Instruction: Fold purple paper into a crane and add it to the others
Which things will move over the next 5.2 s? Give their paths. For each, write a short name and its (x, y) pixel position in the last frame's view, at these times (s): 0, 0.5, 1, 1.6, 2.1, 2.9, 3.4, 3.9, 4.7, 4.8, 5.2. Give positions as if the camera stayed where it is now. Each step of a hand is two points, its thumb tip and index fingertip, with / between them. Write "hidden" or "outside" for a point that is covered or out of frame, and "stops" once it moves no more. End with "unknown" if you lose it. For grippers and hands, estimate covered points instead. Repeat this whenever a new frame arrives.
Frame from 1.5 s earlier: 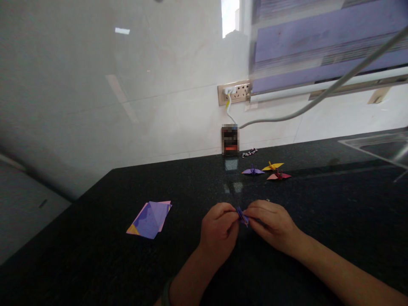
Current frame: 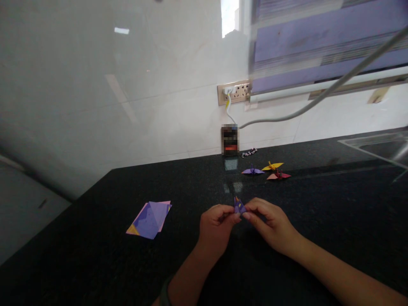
purple origami paper crane: (239, 207) (239, 207) (239, 210) (239, 209) (251, 213) (248, 211) (244, 208) (241, 204) (239, 206) stops
left hand: (239, 215)/(240, 213) (241, 213)/(237, 204) (246, 217)/(244, 214) (244, 215)/(245, 216) (250, 227)/(250, 239) (250, 222)/(250, 237) (246, 218)/(248, 233) (244, 213)/(242, 211) (241, 214)/(231, 207) (241, 213)/(229, 207) (243, 216)/(232, 207)
right hand: (247, 215)/(242, 216) (243, 213)/(243, 220) (242, 216)/(246, 224) (243, 216)/(247, 222) (245, 221)/(249, 225) (247, 212)/(241, 212) (264, 184)/(256, 193) (245, 212)/(249, 220) (243, 215)/(243, 209) (244, 213)/(244, 206) (245, 210)/(244, 207)

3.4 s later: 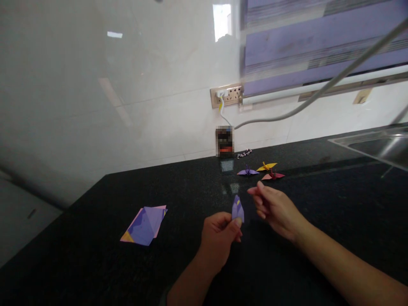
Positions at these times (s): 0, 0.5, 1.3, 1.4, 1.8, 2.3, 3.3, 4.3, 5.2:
left hand: (240, 220)/(242, 235) (238, 215)/(236, 213) (235, 216)/(225, 209) (235, 215)/(223, 210) (237, 218)/(226, 209) (235, 218)/(226, 210) (241, 222)/(229, 209) (239, 221)/(234, 219) (238, 223)/(236, 222)
right hand: (257, 185)/(250, 194) (239, 214)/(243, 222) (237, 217)/(237, 211) (238, 214)/(238, 208) (239, 212)/(238, 209) (239, 215)/(234, 210) (240, 220)/(236, 218) (243, 224)/(239, 220) (244, 221)/(245, 224)

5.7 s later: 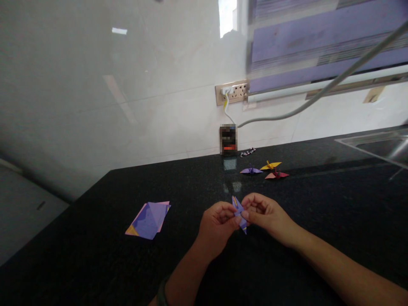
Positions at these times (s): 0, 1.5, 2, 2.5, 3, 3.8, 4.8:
left hand: (242, 219)/(238, 213) (237, 213)/(239, 228) (240, 211)/(238, 212) (240, 213)/(244, 212) (241, 215)/(241, 213) (240, 217)/(234, 211) (244, 223)/(241, 220)
right hand: (242, 215)/(242, 209) (239, 216)/(242, 219) (238, 226)/(245, 225) (244, 215)/(241, 215) (242, 212)/(241, 207) (242, 214)/(244, 215) (246, 222)/(247, 219)

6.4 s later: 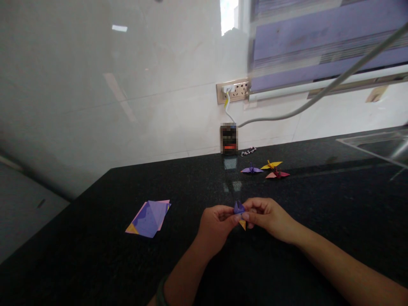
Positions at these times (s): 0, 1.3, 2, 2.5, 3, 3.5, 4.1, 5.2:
purple origami paper crane: (240, 214) (240, 214) (239, 214) (238, 212) (238, 209) (237, 211) (236, 218) (242, 225)
left hand: (242, 216)/(243, 213) (243, 216)/(243, 222) (245, 219)/(243, 223) (239, 214)/(240, 217) (240, 213)/(240, 214) (237, 208)/(239, 214) (234, 206)/(238, 214) (241, 215)/(235, 210)

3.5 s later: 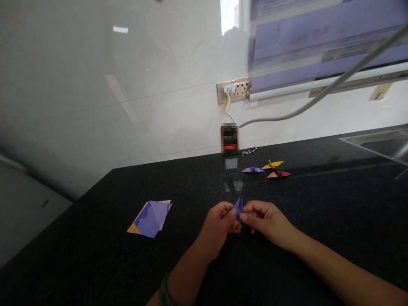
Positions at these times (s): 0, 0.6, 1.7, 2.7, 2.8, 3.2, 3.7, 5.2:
purple origami paper crane: (238, 212) (237, 219) (243, 225) (238, 223) (239, 224) (241, 206) (243, 200) (241, 228)
left hand: (238, 209)/(240, 214) (235, 206)/(239, 215) (242, 216)/(235, 210) (238, 208)/(241, 214) (238, 210)/(241, 216) (239, 211)/(239, 195) (240, 211)/(233, 193) (242, 214)/(248, 223)
right hand: (240, 216)/(241, 221) (242, 213)/(243, 219) (242, 219)/(245, 221) (244, 212)/(243, 217) (244, 215)/(242, 218) (242, 213)/(245, 206) (248, 207)/(242, 204) (244, 216)/(244, 219)

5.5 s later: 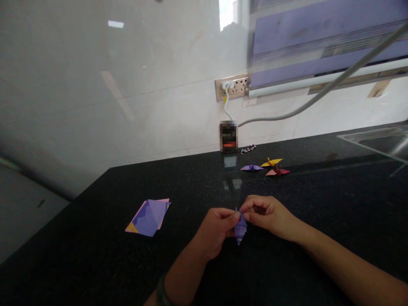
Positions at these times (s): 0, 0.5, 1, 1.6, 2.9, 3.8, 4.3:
purple origami paper crane: (240, 227) (240, 228) (240, 229) (238, 223) (237, 218) (237, 218) (242, 219)
left hand: (242, 213)/(247, 224) (248, 223)/(249, 227) (250, 224)/(248, 224) (242, 213)/(244, 214) (243, 211)/(242, 217) (240, 208)/(240, 209) (243, 210)/(245, 213)
right hand: (245, 216)/(242, 216) (251, 221)/(248, 222) (251, 220)/(248, 222) (252, 218)/(246, 219) (251, 220)/(245, 220) (248, 205)/(245, 214) (248, 203)/(247, 217)

